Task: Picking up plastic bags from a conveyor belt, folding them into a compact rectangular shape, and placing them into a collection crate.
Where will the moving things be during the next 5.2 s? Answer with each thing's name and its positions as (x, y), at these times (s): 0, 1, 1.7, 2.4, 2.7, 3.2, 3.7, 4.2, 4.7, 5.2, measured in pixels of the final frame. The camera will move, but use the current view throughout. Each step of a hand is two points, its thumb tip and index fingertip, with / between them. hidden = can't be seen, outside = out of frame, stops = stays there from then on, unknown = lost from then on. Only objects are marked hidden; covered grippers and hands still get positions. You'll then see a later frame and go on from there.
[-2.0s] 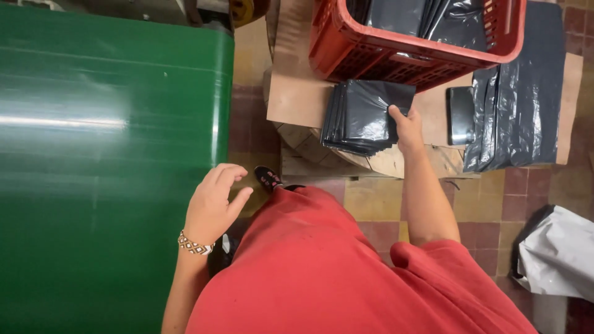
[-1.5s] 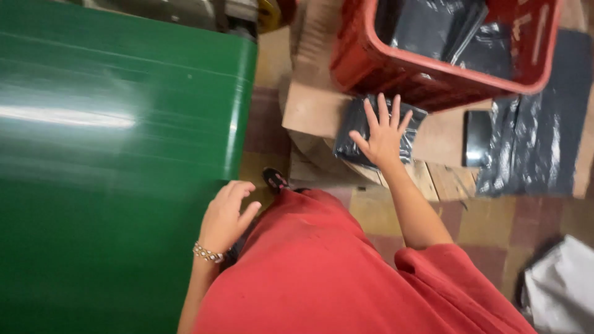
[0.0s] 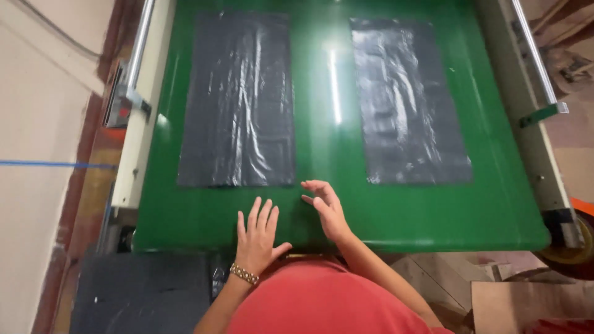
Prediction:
black plastic bag: (239, 99) (231, 153) (239, 113) (246, 109) (245, 106) (236, 120) (236, 123) (229, 125) (245, 137) (266, 162)
left hand: (291, 248)/(276, 209) (224, 256)/(229, 228) (177, 90)/(173, 79) (202, 80)/(191, 69) (236, 86)/(238, 89) (173, 99)/(186, 104) (251, 127)/(245, 105) (203, 154)/(192, 126) (221, 177)/(217, 176) (238, 160)/(234, 162)
right hand: (316, 200)/(310, 187) (272, 216)/(265, 219) (289, 94)/(283, 88) (283, 75)/(292, 58) (280, 76)/(285, 67) (283, 135)/(275, 131) (227, 127)/(232, 99) (257, 127)/(270, 99) (230, 181)/(223, 166) (280, 171)/(277, 167)

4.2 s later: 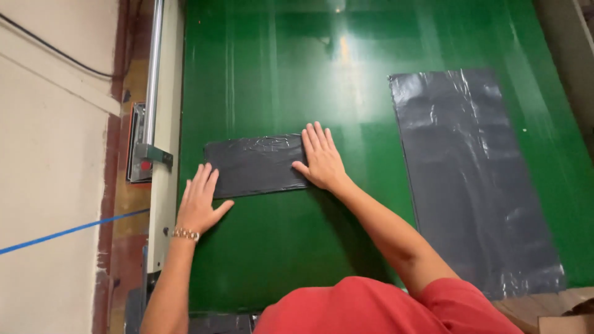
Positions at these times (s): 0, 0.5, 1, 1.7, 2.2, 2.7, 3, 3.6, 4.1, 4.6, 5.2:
black plastic bag: (260, 166) (278, 181) (300, 199) (278, 227) stops
black plastic bag: (471, 181) (471, 181) (471, 181) (465, 179) (463, 176) (440, 198) (410, 174) (411, 179) (425, 200) stops
left hand: (235, 198)/(220, 169) (258, 227)/(253, 225) (272, 200)/(268, 201) (406, 297)/(427, 264) (442, 268)/(459, 268) (416, 187)/(401, 194) (388, 141)/(375, 143) (470, 197)/(464, 184) (385, 158)/(415, 174) (404, 189)/(400, 173) (412, 237)/(407, 204)
right hand: (290, 164)/(301, 131) (267, 228)/(258, 213) (318, 207)/(313, 201) (470, 296)/(458, 292) (486, 298)/(496, 291) (538, 216)/(547, 219) (485, 146)/(492, 143) (463, 144)/(472, 135) (508, 216)/(514, 218) (490, 235)/(497, 218) (471, 221)/(497, 194)

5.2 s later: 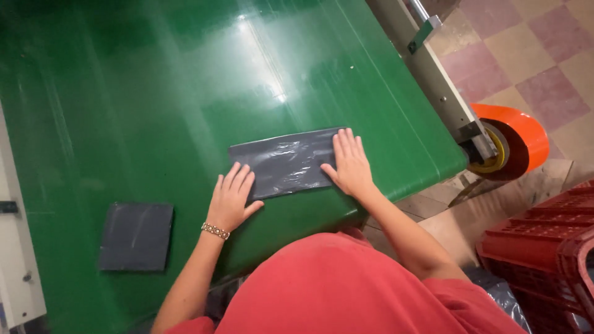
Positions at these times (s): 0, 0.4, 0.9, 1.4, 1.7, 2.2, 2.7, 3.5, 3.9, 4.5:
stack of folded black plastic bags: (492, 295) (492, 295) (492, 295) (492, 295) (492, 295) (492, 295) (492, 295) (492, 295) (492, 295) (478, 323)
black plastic bag: (290, 163) (296, 176) (306, 170) (306, 186) (182, 224) (148, 228) (146, 239) (452, 326) (487, 325) hidden
left hand: (266, 200)/(254, 172) (293, 218)/(286, 215) (285, 167)/(273, 170) (283, 192)/(276, 185) (153, 234)/(139, 232) (124, 228)/(106, 232) (132, 236)/(120, 230) (453, 310)/(448, 285) (476, 302)/(473, 284) (484, 311)/(454, 273)
right hand: (319, 167)/(331, 136) (289, 227)/(276, 217) (324, 180)/(319, 177) (320, 188)/(326, 167) (205, 220)/(201, 193) (163, 216)/(162, 200) (162, 232)/(153, 199) (460, 329)/(461, 328) outside outside

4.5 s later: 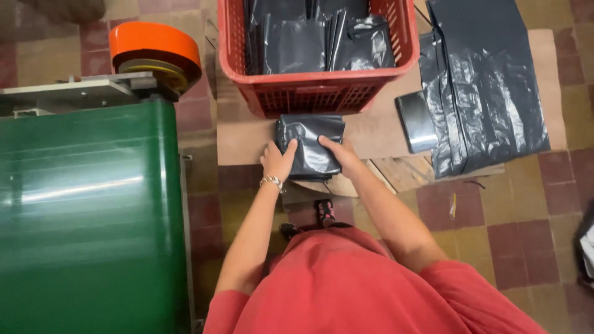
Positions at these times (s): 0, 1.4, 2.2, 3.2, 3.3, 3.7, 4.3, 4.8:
stack of folded black plastic bags: (310, 147) (298, 43) outside outside outside outside hidden hidden
black plastic bag: hidden hidden hidden (53, 114) (53, 114) (53, 114) (72, 259) (70, 268)
left hand: (296, 141)/(272, 142) (256, 39)/(238, 24) (304, 40)/(284, 49) (303, 22)/(286, 41) (303, 28)/(289, 45) (324, 77)/(297, 58) (154, 249)/(114, 254) (196, 300)/(154, 273)
right hand: (306, 136)/(323, 138) (327, 9)/(319, 3) outside outside outside outside (174, 230)/(190, 208) (153, 237)/(177, 216)

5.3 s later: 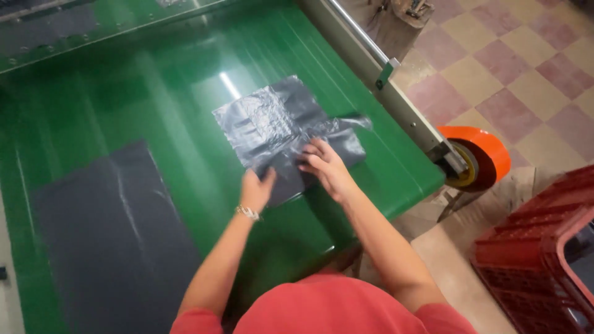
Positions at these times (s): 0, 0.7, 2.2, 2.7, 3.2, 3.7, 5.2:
black plastic bag: (288, 139) (269, 132) (284, 140) (287, 140) (305, 157) (314, 160) (305, 162)
black plastic bag: (113, 246) (113, 246) (113, 246) (113, 246) (113, 246) (113, 246) (133, 221)
left hand: (271, 174)/(271, 166) (231, 130)/(230, 136) (252, 182)/(252, 166) (264, 190)/(260, 184) (309, 185)/(304, 186) (292, 157)/(282, 162) (18, 242)/(13, 241)
right hand: (309, 159)/(310, 141) (297, 107)/(311, 92) (331, 134)/(321, 124) (344, 142)/(333, 142) (310, 201)/(298, 194) (328, 168)/(329, 171) (145, 196)/(145, 194)

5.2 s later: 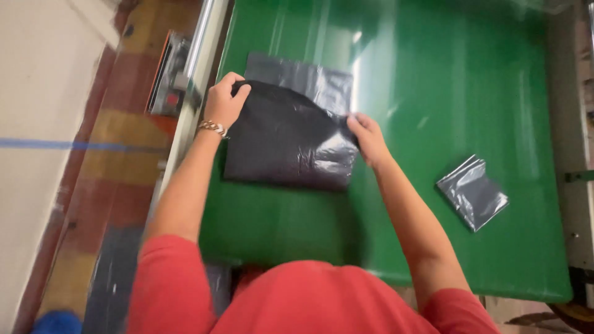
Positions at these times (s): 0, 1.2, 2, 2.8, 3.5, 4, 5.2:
black plastic bag: (292, 125) (291, 118) (295, 134) (312, 177) (316, 161) (404, 175) (490, 197)
left hand: (248, 88)/(244, 83) (225, 69)/(263, 88) (289, 146)/(284, 117) (282, 175)/(278, 183) (291, 139)/(271, 140) (366, 163)/(352, 154) (470, 177)/(468, 166)
right hand: (348, 121)/(344, 119) (334, 112)/(333, 104) (287, 146)/(303, 115) (294, 210)/(286, 201) (314, 168)/(311, 165) (385, 190)/(395, 179) (479, 198)/(520, 189)

